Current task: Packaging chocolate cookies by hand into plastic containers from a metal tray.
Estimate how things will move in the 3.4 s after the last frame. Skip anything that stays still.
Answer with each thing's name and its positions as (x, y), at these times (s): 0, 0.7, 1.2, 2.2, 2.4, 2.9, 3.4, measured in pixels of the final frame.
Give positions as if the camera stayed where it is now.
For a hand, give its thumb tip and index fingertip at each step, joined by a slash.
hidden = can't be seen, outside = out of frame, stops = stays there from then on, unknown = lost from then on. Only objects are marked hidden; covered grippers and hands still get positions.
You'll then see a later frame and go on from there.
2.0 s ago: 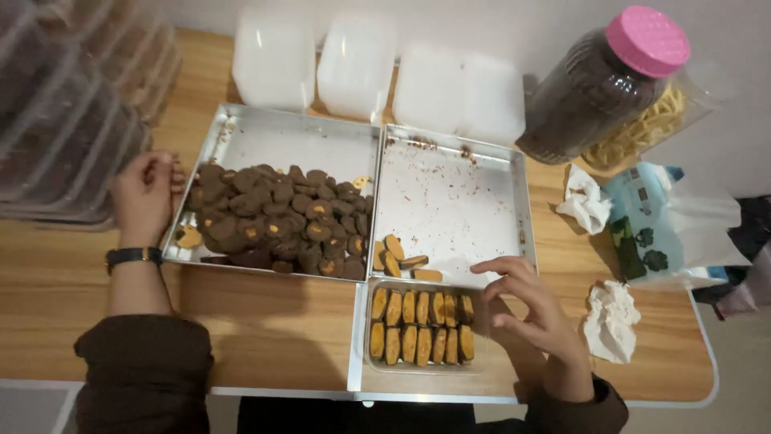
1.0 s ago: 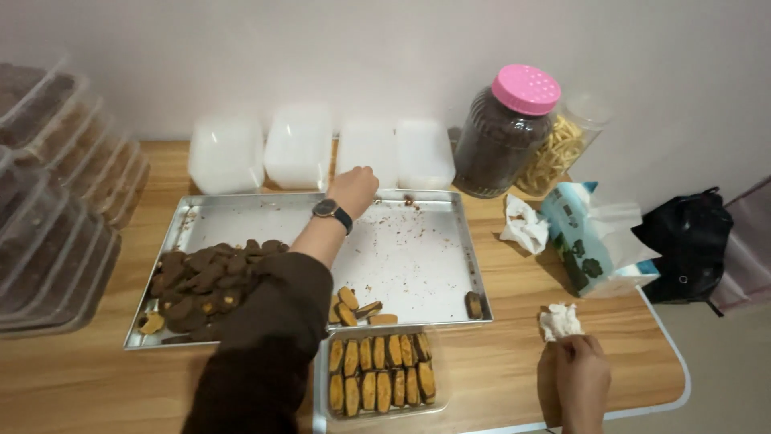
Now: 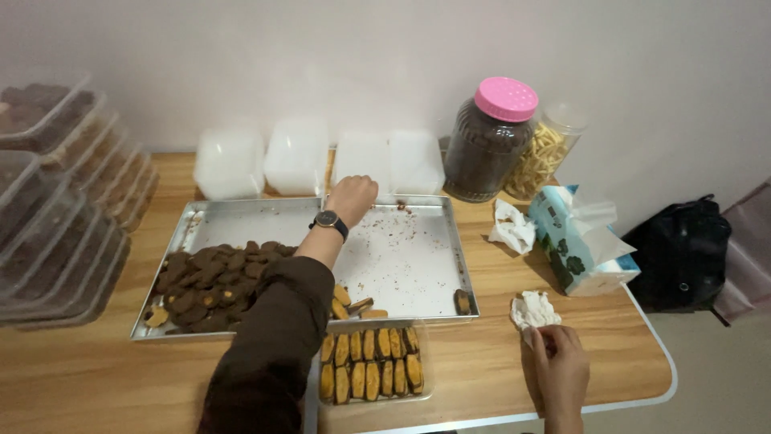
clear container of chocolate-edged orange cookies: (371, 364) (371, 364) (371, 364) (376, 370) (378, 372) (363, 377) (388, 387)
clear plastic lid: (361, 160) (392, 365) (376, 361) (370, 367) (372, 369) (353, 376) (382, 386)
left hand: (360, 193)/(364, 200) (351, 378)/(348, 378) (320, 370)/(320, 376) (392, 409)/(379, 329) (345, 402)/(310, 341) (305, 398)/(316, 368) (314, 399)/(328, 402)
right hand: (534, 331)/(536, 337) (487, 363)/(476, 331) (439, 376)/(434, 346) (408, 371)/(404, 329) (460, 376)/(456, 341) unknown

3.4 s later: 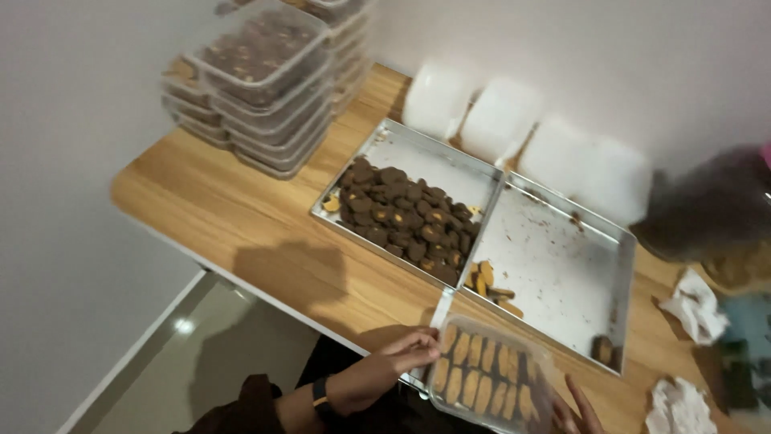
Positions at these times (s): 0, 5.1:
clear container of chocolate-edged orange cookies: (488, 376) (186, 35)
clear plastic lid: (490, 374) (186, 31)
left hand: (438, 350)/(441, 357) (429, 105)/(426, 113)

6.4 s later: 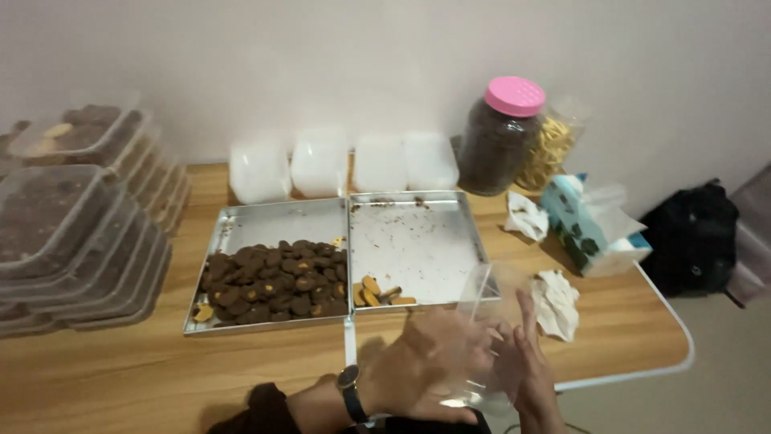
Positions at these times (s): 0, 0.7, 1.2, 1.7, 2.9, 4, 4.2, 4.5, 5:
empty clear plastic container: (484, 338) (488, 346) (545, 357) (571, 406) (454, 367) (405, 358) stops
crumpled white tissue: (555, 304) (547, 300) (517, 395) (589, 360) (568, 340) (571, 346) stops
left hand: (471, 409)/(478, 356) (480, 345)/(489, 314) (544, 368)/(545, 314) (564, 419)/(570, 354) (456, 408)/(441, 337) (396, 400)/(332, 344) (363, 391)/(306, 355) (298, 386)/(256, 376) (315, 374)/(287, 364)
right hand: (519, 325)/(519, 288) (555, 321)/(547, 312) (526, 410)/(521, 406) (591, 364)/(600, 368) (580, 359)/(566, 350) (468, 356)/(456, 351) (467, 364)/(456, 344) (471, 354)/(459, 334) (471, 351)/(458, 330)

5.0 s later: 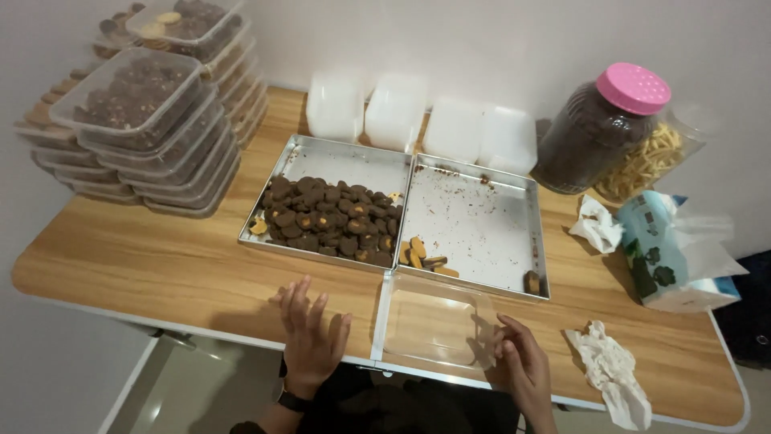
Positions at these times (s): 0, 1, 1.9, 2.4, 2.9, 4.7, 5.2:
crumpled white tissue: (611, 373) (611, 373) hidden hidden hidden (621, 350) (627, 309)
left hand: (349, 315)/(328, 297) (311, 173)/(288, 138) (268, 177)/(260, 152) (312, 207)/(315, 190) (329, 206)/(328, 191) (580, 340)/(581, 342) (580, 316)/(603, 297)
right hand: (509, 341)/(499, 316) (567, 291)/(562, 269) (466, 265)/(455, 252) (470, 274)/(454, 254) (459, 269)/(447, 247) unknown

